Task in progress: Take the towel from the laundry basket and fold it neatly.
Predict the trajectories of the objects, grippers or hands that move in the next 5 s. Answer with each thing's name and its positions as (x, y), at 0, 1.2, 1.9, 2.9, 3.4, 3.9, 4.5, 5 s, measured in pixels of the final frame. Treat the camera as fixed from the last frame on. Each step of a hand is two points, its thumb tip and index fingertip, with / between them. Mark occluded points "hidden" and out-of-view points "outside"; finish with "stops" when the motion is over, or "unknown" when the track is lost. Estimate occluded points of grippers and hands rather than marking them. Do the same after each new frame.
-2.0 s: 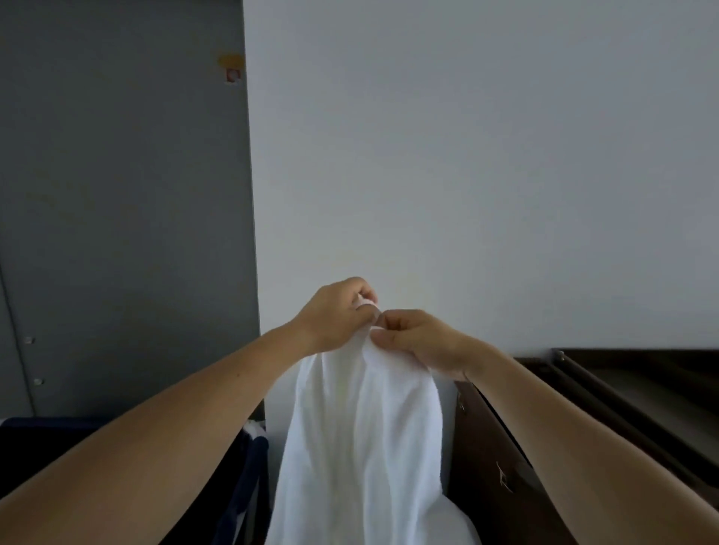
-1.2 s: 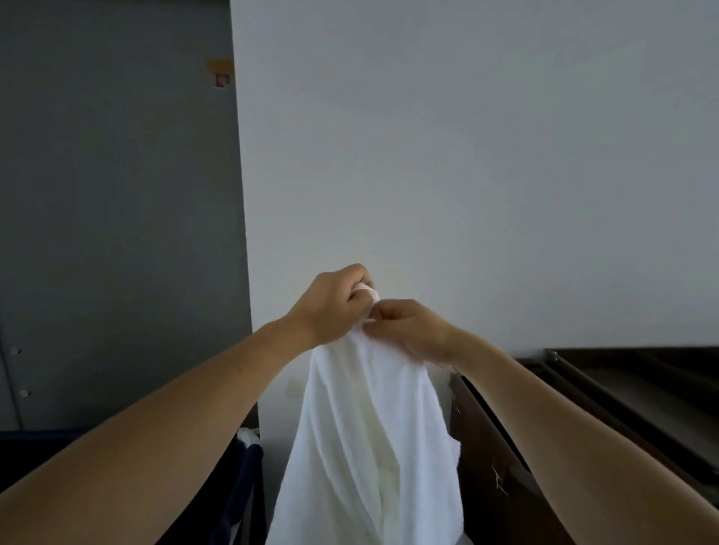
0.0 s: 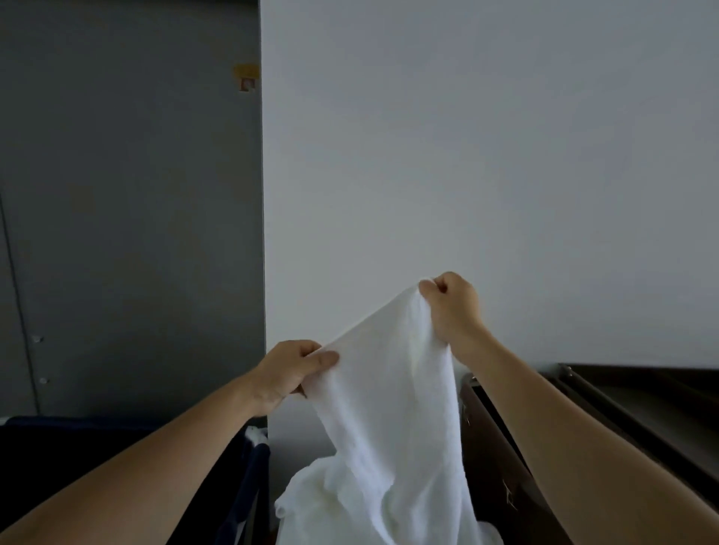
white towel: (391, 433) (390, 488) (384, 362) (381, 361) (368, 384) (364, 401) (380, 425) (365, 441)
left hand: (339, 354)/(333, 368) (373, 346)/(387, 359) (328, 181)/(319, 207) (369, 192)/(356, 214) (351, 188)/(337, 211) (325, 199)/(312, 218) (368, 298)/(387, 272) (374, 326)/(353, 339)
right hand: (424, 285)/(433, 297) (381, 332)/(381, 352) (376, 291)/(396, 297) (419, 333)/(433, 319) (433, 371)/(446, 387) (441, 413)/(447, 416) (385, 320)/(398, 333) (387, 339)/(394, 342)

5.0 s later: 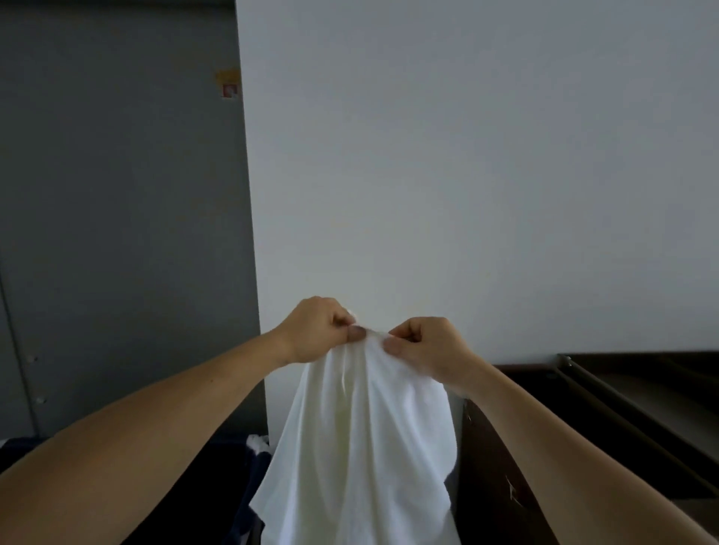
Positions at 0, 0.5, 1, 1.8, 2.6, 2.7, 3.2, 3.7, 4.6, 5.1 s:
white towel: (362, 447) (348, 426) (382, 449) (361, 437) (365, 424) (364, 423) (364, 489) (370, 505) (348, 454) (302, 365)
left hand: (366, 329)/(346, 343) (378, 283)/(356, 296) (383, 310)/(359, 324) (372, 286)/(349, 300) (321, 286)/(308, 302) (321, 289)/(307, 307) (319, 344)/(330, 341) (395, 370)/(391, 361) (350, 306)/(349, 295) (246, 212)/(243, 202)
right hand: (380, 341)/(387, 345) (419, 331)/(420, 340) (427, 357)/(421, 362) (407, 395)/(413, 358) (496, 396)/(513, 424) (500, 392)/(511, 416) (484, 447)/(480, 448) (413, 384)/(407, 369) (414, 477)/(415, 429) (421, 328)/(428, 345)

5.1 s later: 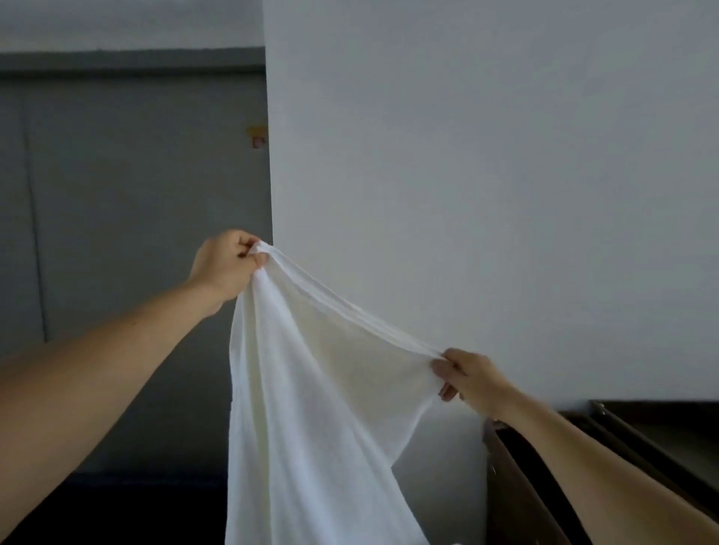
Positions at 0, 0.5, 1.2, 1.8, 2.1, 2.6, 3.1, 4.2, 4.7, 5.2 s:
white towel: (315, 405) (354, 335) (366, 353) (374, 345) (378, 323) outside outside outside outside outside
left hand: (266, 254)/(263, 245) (249, 199)/(245, 196) (257, 223)/(259, 225) (272, 173)/(268, 172) (261, 187)/(260, 187) (197, 510)/(210, 496) (269, 543)/(272, 542) outside outside outside
right hand: (435, 367)/(442, 385) (467, 185)/(477, 208) (483, 204)/(483, 223) (484, 174)/(483, 187) (499, 186)/(499, 203) (525, 467)/(535, 492) (473, 525)/(478, 543) outside outside outside

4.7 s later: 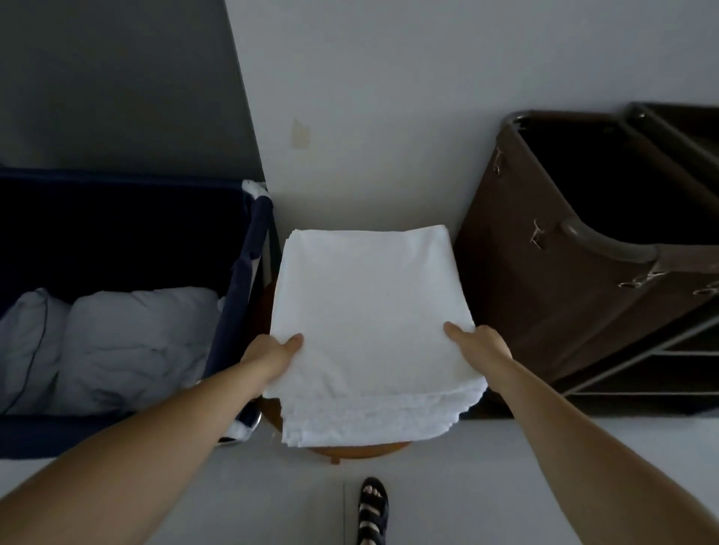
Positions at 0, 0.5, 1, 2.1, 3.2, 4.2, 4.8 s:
white towel: (373, 315) (371, 317) (383, 228) (380, 309) (375, 301) stops
left hand: (300, 331)/(284, 349) (303, 339)/(296, 358) (309, 197)/(309, 193) (302, 327)/(296, 337) (330, 300)/(307, 274) (134, 312)/(127, 298) (182, 331)/(185, 320)
right hand: (445, 323)/(465, 338) (445, 333)/(474, 347) (470, 195)/(478, 190) (468, 324)/(474, 339) (400, 300)/(413, 271) (171, 338)/(195, 309) (210, 357)/(240, 323)

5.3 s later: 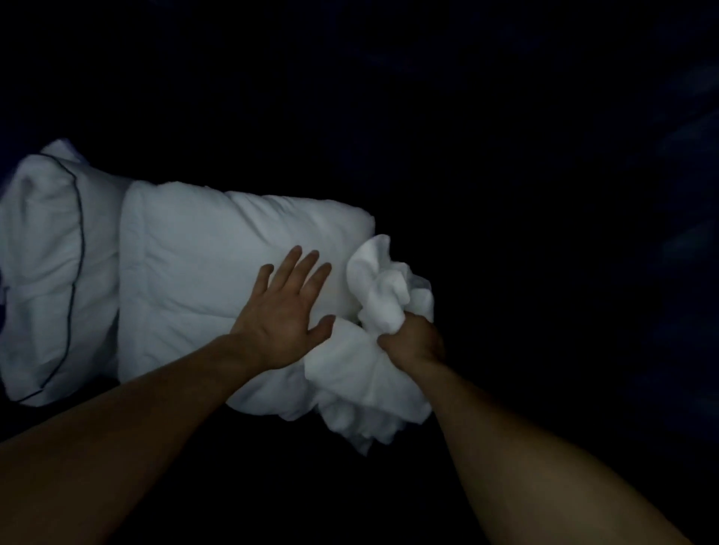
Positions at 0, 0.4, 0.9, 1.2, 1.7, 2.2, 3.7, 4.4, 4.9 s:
white towel: (371, 343) (460, 342) hidden hidden hidden hidden hidden hidden hidden
left hand: (334, 317)/(324, 261) (440, 450)/(356, 215) unknown
right hand: (376, 331)/(388, 325) (487, 346)/(517, 330) unknown

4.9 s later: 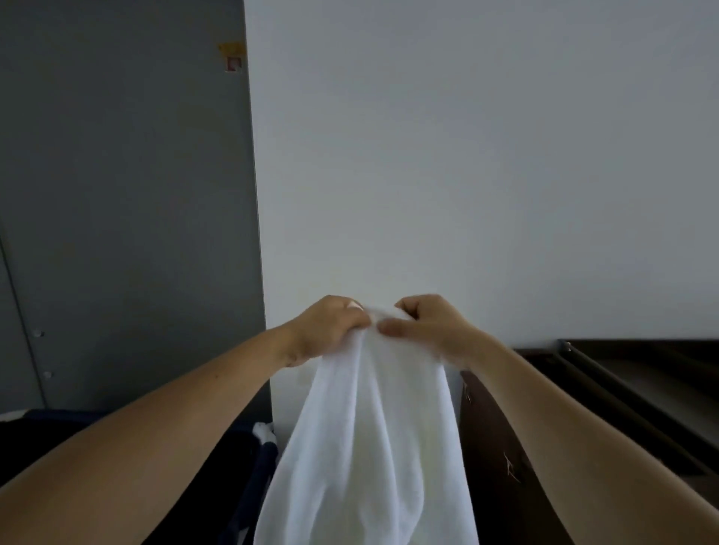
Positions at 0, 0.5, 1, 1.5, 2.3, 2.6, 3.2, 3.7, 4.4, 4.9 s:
white towel: (371, 438) (355, 424) (373, 417) (336, 406) (356, 434) (359, 441) (347, 478) (353, 448) (349, 347) (381, 297)
left hand: (371, 318)/(358, 330) (380, 332)/(396, 330) (338, 284)/(344, 273) (314, 273)/(303, 286) (351, 328)/(336, 331) (362, 323)/(349, 346) (388, 391)/(406, 371) (401, 345)/(395, 322) (382, 220)/(372, 222) (420, 162)/(403, 169)
right hand: (375, 328)/(392, 333) (377, 315)/(401, 318) (418, 315)/(430, 318) (425, 367)/(438, 374) (422, 354)/(434, 364) (409, 331)/(417, 344) (378, 348)/(393, 376) (409, 324)/(400, 336) (398, 226)/(389, 242) (436, 135)/(427, 156)

